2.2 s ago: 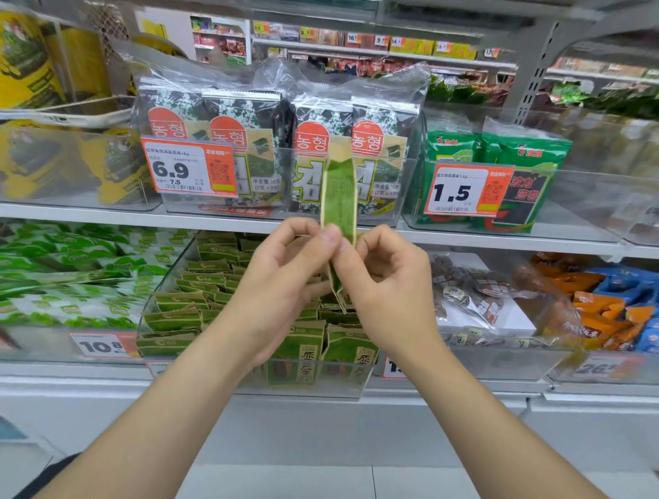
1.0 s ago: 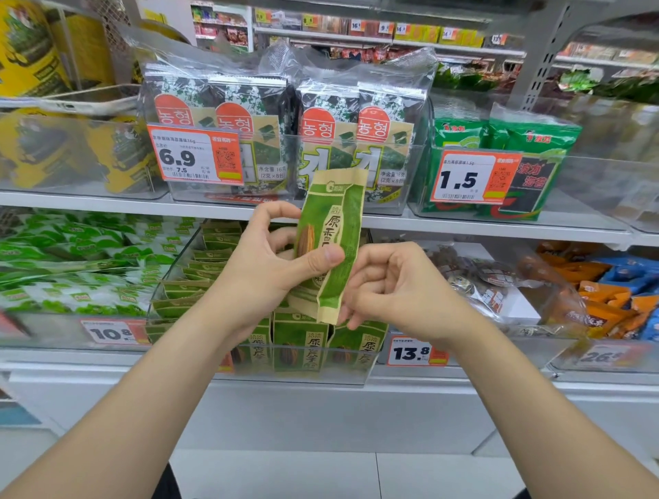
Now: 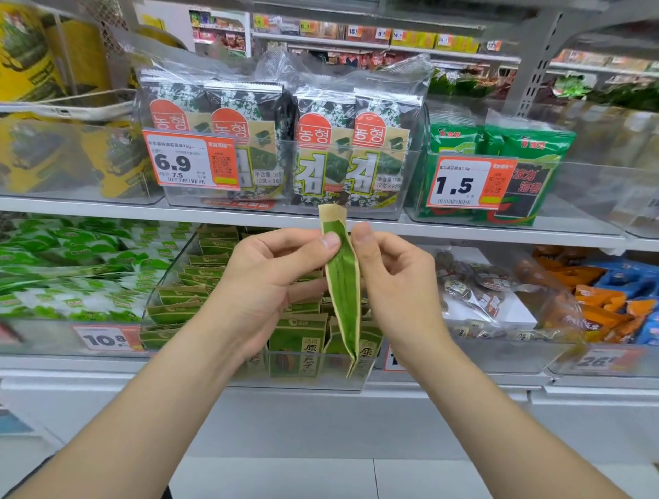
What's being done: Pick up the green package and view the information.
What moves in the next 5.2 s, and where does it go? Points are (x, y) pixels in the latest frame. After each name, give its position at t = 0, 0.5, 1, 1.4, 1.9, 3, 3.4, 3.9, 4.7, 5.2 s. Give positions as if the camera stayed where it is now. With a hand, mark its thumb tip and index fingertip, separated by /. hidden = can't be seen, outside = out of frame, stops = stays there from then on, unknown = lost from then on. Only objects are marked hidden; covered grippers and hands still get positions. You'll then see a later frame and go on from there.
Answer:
green sunflower seed packet: (343, 286) (342, 284) (340, 233) (342, 235) (352, 255) (390, 250) (346, 277) (333, 273) (335, 275) hidden
green sunflower seed packet: hidden hidden hidden hidden hidden hidden hidden hidden (337, 253) (371, 258)
left hand: (331, 249)/(337, 251) (330, 246)/(333, 248) (353, 288)/(322, 245) (333, 279)/(326, 247) (333, 307)/(346, 250) (310, 270)/(313, 248) (350, 311)/(324, 297) (342, 308)/(328, 289) (335, 297)/(324, 280) (303, 262)/(313, 256)
right hand: (355, 235)/(345, 248) (337, 244)/(341, 252) (350, 245)/(352, 263) (344, 269)/(354, 272) (341, 266)/(385, 222) (401, 254)/(400, 231) (368, 268)/(339, 257) (346, 290)/(331, 274) (355, 260)/(354, 259) (400, 222)/(396, 222)

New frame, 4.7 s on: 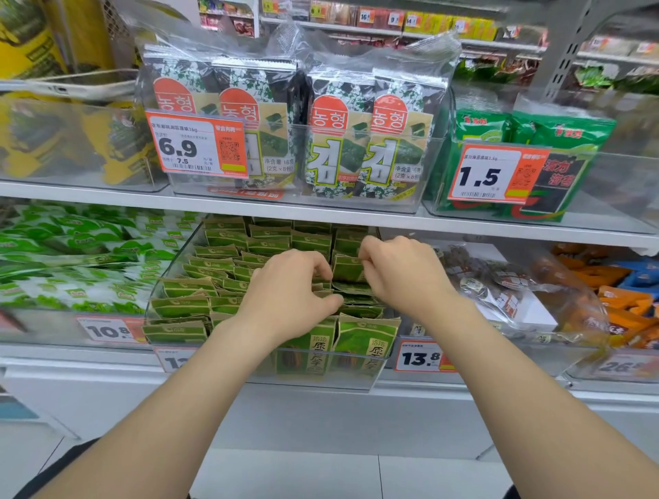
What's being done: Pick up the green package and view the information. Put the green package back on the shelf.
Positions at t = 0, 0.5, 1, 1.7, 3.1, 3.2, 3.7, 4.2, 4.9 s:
green sunflower seed packet: (349, 247) (389, 253) (348, 274) (338, 256) (336, 280) (342, 280) (360, 282) (350, 296) (358, 231)
left hand: (346, 293)/(335, 275) (315, 256)/(325, 250) (350, 216)/(357, 215) (334, 212)/(336, 215) (358, 274)/(349, 231) (355, 264)/(357, 233) (336, 224)/(357, 232) (346, 244)/(353, 249) (376, 279)/(337, 249)
right hand: (368, 255)/(366, 253) (422, 215)/(417, 215) (383, 218)/(370, 215) (334, 292)/(349, 264) (378, 235)/(362, 257) (381, 236)/(367, 245) (385, 236)/(376, 242) (362, 243)/(357, 252) (371, 237)/(375, 253)

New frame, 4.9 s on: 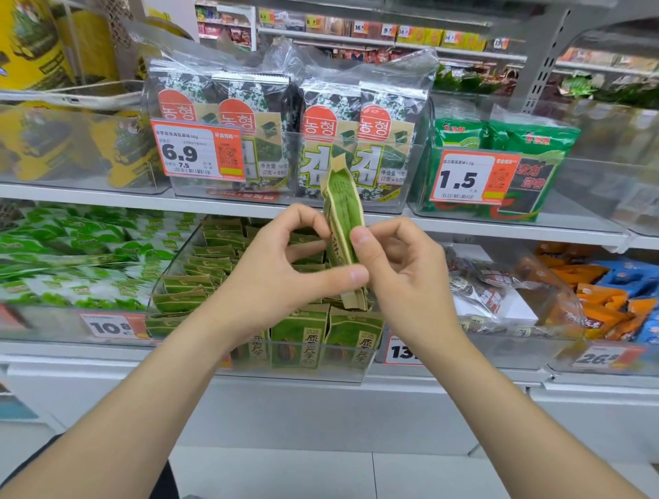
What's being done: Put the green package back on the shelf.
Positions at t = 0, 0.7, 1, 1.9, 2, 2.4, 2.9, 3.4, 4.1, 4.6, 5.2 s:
green sunflower seed packet: (345, 228) (334, 233) (335, 231) (358, 254) (367, 248) (377, 254) (343, 276) (337, 278) (337, 279) hidden hidden
left hand: (361, 271)/(326, 245) (325, 285)/(314, 244) (325, 284)/(324, 237) (322, 266)/(352, 242) (330, 263)/(339, 240) (322, 255)/(334, 237) (322, 281)/(323, 274) (321, 281)/(324, 286) (328, 295)/(325, 279) (336, 300)/(342, 313) (357, 299)/(334, 293)
right hand: (357, 234)/(361, 249) (352, 263)/(347, 276) (358, 245)/(351, 244) (386, 238)/(393, 228) (390, 240)/(402, 237) (389, 246)/(385, 237) (360, 264)/(341, 266) (356, 268)/(339, 264) (355, 289)/(345, 278) (358, 280)/(356, 275) (356, 262)/(344, 260)

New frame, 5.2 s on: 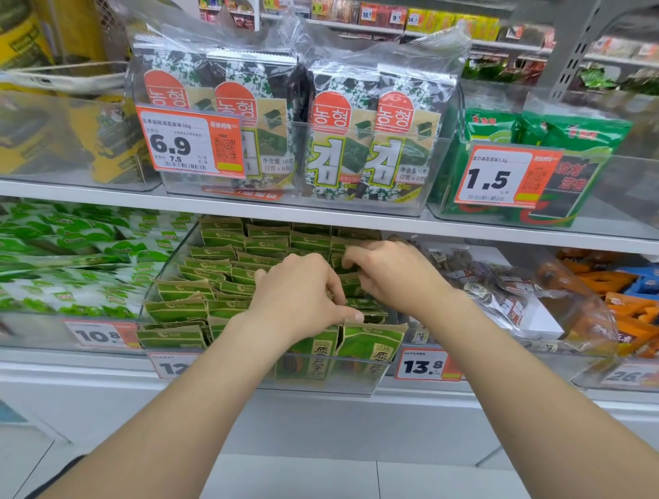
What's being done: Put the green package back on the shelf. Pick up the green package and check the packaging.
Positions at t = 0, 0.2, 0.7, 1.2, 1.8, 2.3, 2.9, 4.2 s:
green sunflower seed packet: hidden hidden hidden hidden hidden (358, 242) (353, 251) (365, 262)
left hand: (369, 310)/(343, 302) (365, 309)/(342, 301) (357, 307)/(340, 303) (363, 313)/(343, 309) (352, 293)/(338, 306) (350, 306)/(339, 277) (342, 303)/(348, 294) (348, 222)/(358, 199)
right hand: (367, 268)/(354, 264) (352, 293)/(347, 289) (366, 291)/(354, 288) (361, 282)/(357, 282) (366, 276)/(367, 280) (359, 280)/(358, 282) (359, 268)/(352, 254) (404, 175)/(385, 180)

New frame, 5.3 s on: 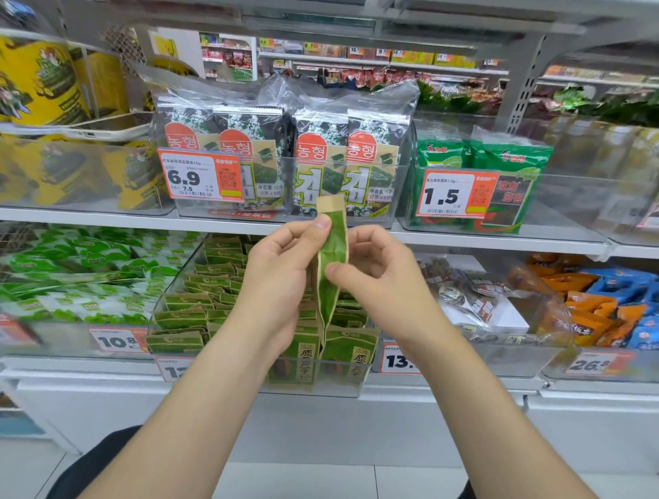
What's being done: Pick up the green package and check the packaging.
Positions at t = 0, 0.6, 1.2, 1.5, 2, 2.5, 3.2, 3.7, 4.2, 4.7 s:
green sunflower seed packet: (331, 265) (320, 224) (315, 243) (320, 267) (295, 269) (322, 275) (345, 310) (342, 304) (300, 267) (329, 242)
left hand: (327, 221)/(332, 234) (328, 280)/(310, 240) (315, 284)/(299, 247) (329, 295)/(316, 260) (277, 246)/(272, 252) (303, 259)/(316, 253) (330, 280)/(331, 281) (326, 275)/(326, 280) (281, 240)/(280, 253) (326, 295)/(319, 248)
right hand: (327, 268)/(336, 251) (325, 249)/(330, 273) (326, 276)/(332, 280) (337, 312)/(336, 309) (321, 316)/(327, 310) (347, 259)/(334, 263) (351, 258)/(330, 280) (338, 252)/(331, 264) (315, 304)/(334, 287) (335, 267)/(331, 285)

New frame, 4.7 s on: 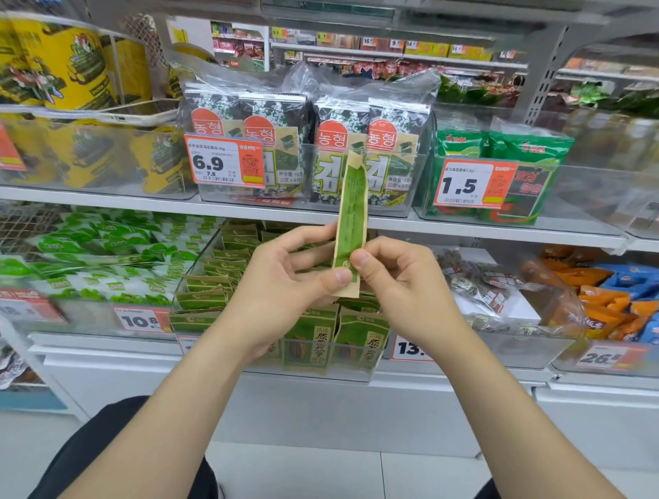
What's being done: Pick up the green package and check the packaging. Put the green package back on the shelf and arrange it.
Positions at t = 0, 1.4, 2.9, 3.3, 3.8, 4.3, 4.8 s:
green sunflower seed packet: (351, 226) (377, 279) (349, 274) hidden hidden hidden hidden
green sunflower seed packet: hidden hidden (356, 248) (350, 258) (348, 249) (350, 258) (366, 268)
left hand: (346, 278)/(340, 233) (345, 264)/(354, 259) (343, 249)/(341, 239) (341, 252)/(339, 254) (323, 219)/(325, 223) (335, 225)/(335, 222) (362, 232)/(363, 229)
right hand: (355, 251)/(351, 268) (397, 272)/(391, 260) (367, 273)/(356, 269) (372, 273)/(362, 278) (360, 260)/(376, 242) (352, 237)/(353, 236) (370, 233)/(364, 239)

